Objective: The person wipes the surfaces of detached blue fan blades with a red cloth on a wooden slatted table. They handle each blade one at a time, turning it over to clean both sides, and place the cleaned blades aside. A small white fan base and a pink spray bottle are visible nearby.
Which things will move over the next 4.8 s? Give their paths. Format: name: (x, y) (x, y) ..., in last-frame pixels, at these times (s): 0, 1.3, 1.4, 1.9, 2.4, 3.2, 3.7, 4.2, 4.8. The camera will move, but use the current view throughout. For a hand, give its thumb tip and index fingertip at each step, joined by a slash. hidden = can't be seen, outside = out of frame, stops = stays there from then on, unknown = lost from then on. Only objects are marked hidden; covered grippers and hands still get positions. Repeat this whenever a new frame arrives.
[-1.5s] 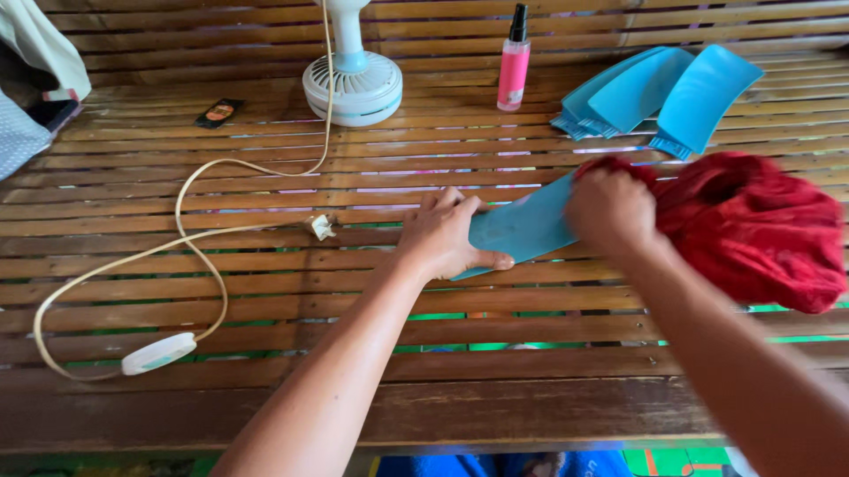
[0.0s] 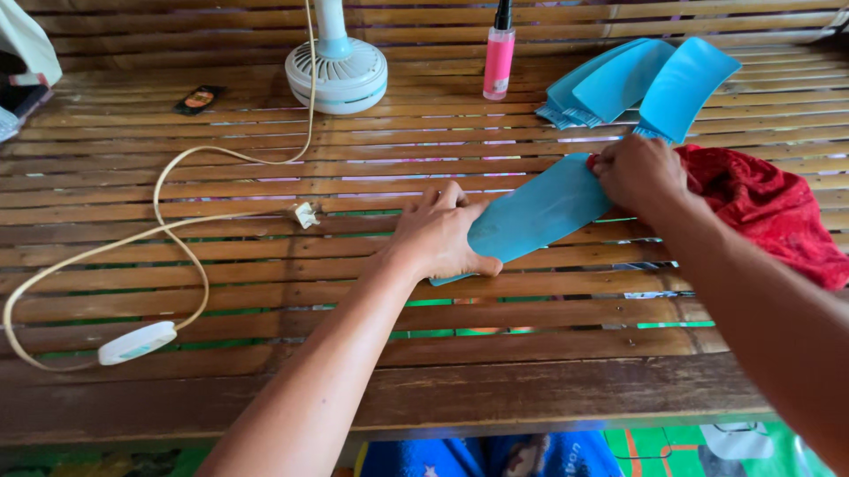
blue fan blade: (533, 215) (529, 221) (534, 219) (521, 228) (520, 229) (538, 217) (532, 222) (524, 228) (536, 219)
red cloth: (756, 212) (719, 187) (728, 183) (685, 200) (686, 203) (751, 191) (743, 235) (727, 220) (737, 213)
left hand: (492, 278)/(498, 199) (495, 278)/(482, 206) (496, 280)/(487, 204) (495, 279)/(483, 210) (494, 278)/(485, 212) (496, 279)/(502, 205) (499, 282)/(498, 212) (495, 285)/(478, 223) (471, 274)/(440, 225)
right hand: (595, 169)/(597, 166) (562, 166)/(569, 160) (557, 163)/(563, 158) (542, 186)/(545, 175) (544, 197)/(543, 191) (611, 154)/(631, 156) (586, 198)/(593, 197) (570, 192)/(576, 187) (583, 174)/(586, 168)

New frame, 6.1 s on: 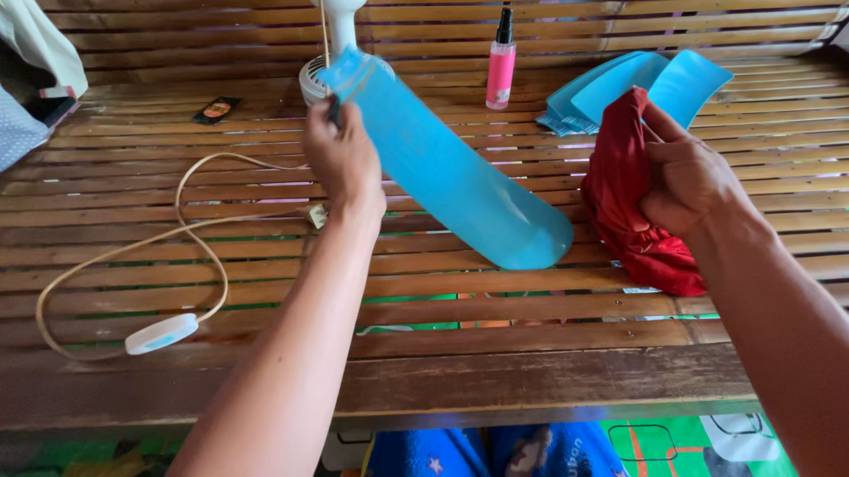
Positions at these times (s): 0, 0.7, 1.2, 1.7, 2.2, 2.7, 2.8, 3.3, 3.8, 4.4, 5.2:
blue fan blade: (444, 172) (502, 256) (512, 314) (512, 316) (506, 277) (490, 234) (488, 232) (489, 244) (483, 238) (460, 133) (468, 106)
red cloth: (629, 199) (616, 226) (658, 236) (654, 235) (651, 168) (663, 133) (663, 133) (648, 187) (607, 195) (592, 131) (606, 123)
left hand: (347, 100)/(354, 102) (477, 121)/(474, 126) (482, 189)/(477, 173) (481, 188)/(477, 173) (474, 148)/(470, 130) (482, 121)/(479, 99) (484, 123)/(475, 105) (474, 139)/(462, 135) (464, 115)/(458, 114) (512, 23)/(496, 29) (527, 17)/(526, 9)
right hand: (643, 135)/(630, 96) (594, 150)/(577, 126) (523, 211)/(504, 181) (524, 209)/(506, 179) (517, 162)/(498, 130) (529, 133)/(512, 95) (532, 124)/(523, 89) (534, 172)/(530, 143) (555, 125)/(549, 96) (590, 19)/outside outside/(542, 5)

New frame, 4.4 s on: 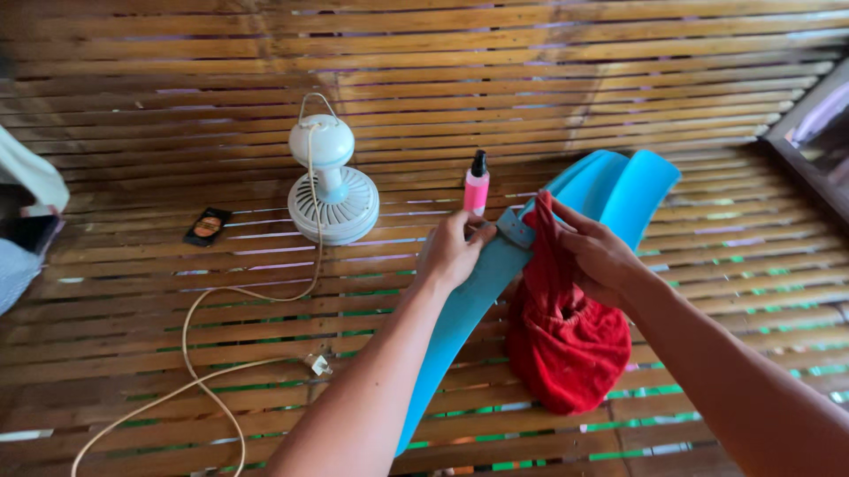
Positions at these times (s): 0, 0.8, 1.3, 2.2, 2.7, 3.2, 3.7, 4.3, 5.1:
blue fan blade: (458, 318) (463, 308) (479, 325) (526, 312) (534, 302) (547, 326) (573, 330) (579, 339) (578, 337)
red cloth: (566, 325) (577, 328) (553, 320) (587, 307) (579, 292) (582, 269) (513, 339) (518, 342) (526, 338)
left hand: (496, 229)/(482, 221) (508, 234)/(507, 216) (499, 198)/(487, 185) (504, 174)/(504, 166) (445, 163)/(514, 175) (462, 161)/(492, 149) (458, 154)/(507, 151) (457, 158)/(508, 149) (471, 158)/(523, 144)
right hand: (560, 231)/(543, 200) (525, 216)/(520, 217) (557, 213)/(531, 205) (552, 216)/(545, 195) (590, 177)/(571, 178) (597, 162)/(570, 161) (531, 220)/(524, 198) (556, 231)/(517, 192) (563, 215)/(537, 173)

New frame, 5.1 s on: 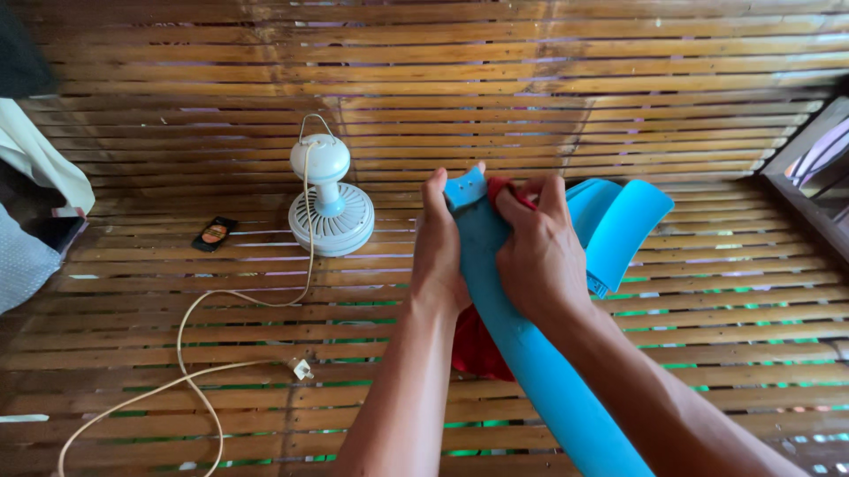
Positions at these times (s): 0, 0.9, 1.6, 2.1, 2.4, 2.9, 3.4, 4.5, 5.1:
blue fan blade: (531, 347) (531, 347) (535, 353) (535, 349) (536, 363) (584, 311) (590, 308) (602, 319) (496, 317)
red cloth: (479, 344) (489, 345) (488, 341) (489, 341) (488, 349) (499, 339) (512, 342) (508, 348) (546, 253)
left hand: (435, 173)/(487, 163) (430, 172)/(482, 156) (426, 172)/(472, 166) (433, 166)/(480, 160) (434, 167)/(481, 161) (436, 169)/(477, 160) (432, 180)/(468, 165) (422, 181)/(465, 171) (392, 161)/(461, 194)
right hand: (517, 229)/(495, 189) (506, 237)/(481, 198) (479, 261)/(459, 229) (510, 243)/(483, 205) (495, 258)/(470, 219) (499, 244)/(471, 205) (495, 241)/(470, 208) (493, 267)/(470, 219) (574, 190)/(550, 163)

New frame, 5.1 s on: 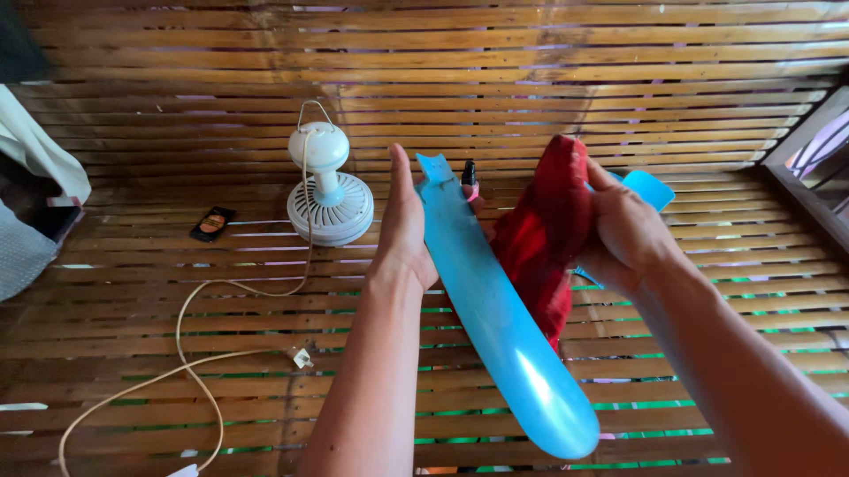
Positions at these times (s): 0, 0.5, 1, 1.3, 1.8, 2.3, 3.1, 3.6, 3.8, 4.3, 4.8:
blue fan blade: (494, 305) (410, 305) (466, 283) (410, 292) (473, 283) (502, 319) (466, 237) (474, 253) (478, 265) (535, 266) (504, 283)
red cloth: (544, 241) (500, 309) (520, 299) (517, 301) (540, 257) (516, 226) (544, 313) (527, 316) (532, 319) (585, 285) (577, 329)
left hand: (389, 148)/(459, 182) (486, 173)/(467, 160) (488, 183)/(480, 191) (482, 185)/(473, 190) (454, 185)/(448, 190) (470, 173)/(462, 206) (334, 220)/(341, 189) (394, 283)/(392, 269) (404, 301)/(403, 281) (470, 315)/(469, 289) (445, 329)/(445, 324)
right hand: (572, 178)/(549, 150) (514, 186)/(501, 180) (537, 170)/(522, 170) (538, 176)/(524, 174) (548, 183)/(522, 188) (512, 193)/(505, 211) (615, 230)/(585, 220) (568, 263)/(558, 265) (558, 275)/(567, 271) (625, 196)/(612, 203) (484, 309)/(480, 302)

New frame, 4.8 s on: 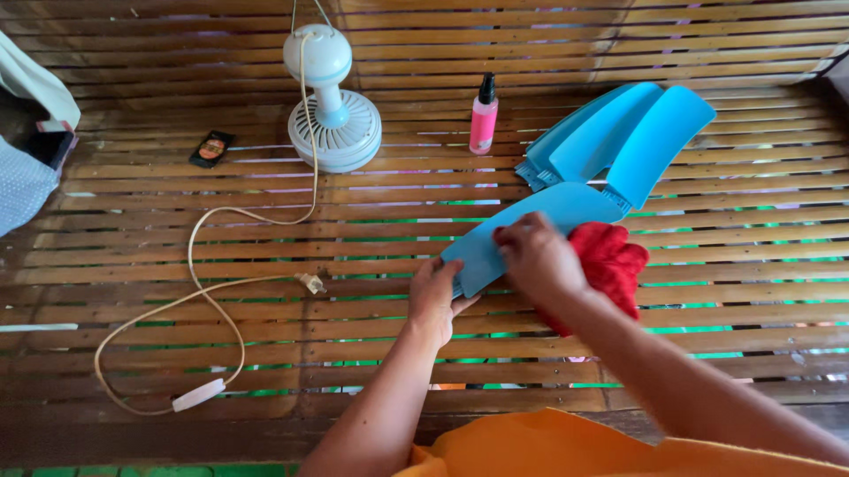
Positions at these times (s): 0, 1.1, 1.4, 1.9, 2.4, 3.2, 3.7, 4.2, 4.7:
blue fan blade: (524, 216) (516, 249) (508, 252) (515, 251) (516, 253) (514, 251) (513, 250) (509, 250) (502, 257)
red cloth: (604, 269) (633, 267) (620, 268) (673, 262) (679, 266) (677, 257) (678, 254) (645, 252) (625, 261)
left hand: (457, 265)/(457, 259) (514, 302)/(492, 223) (516, 292)/(485, 230) (521, 291)/(488, 228) (519, 294)/(492, 231) (521, 286)/(485, 231) stops
right hand: (501, 246)/(497, 237) (547, 246)/(544, 239) (539, 273)/(530, 260) (587, 256)/(582, 250) (576, 246)/(575, 239) (567, 224)/(569, 224) (560, 221)/(560, 219) (538, 221)/(537, 218) (524, 248)/(515, 236)

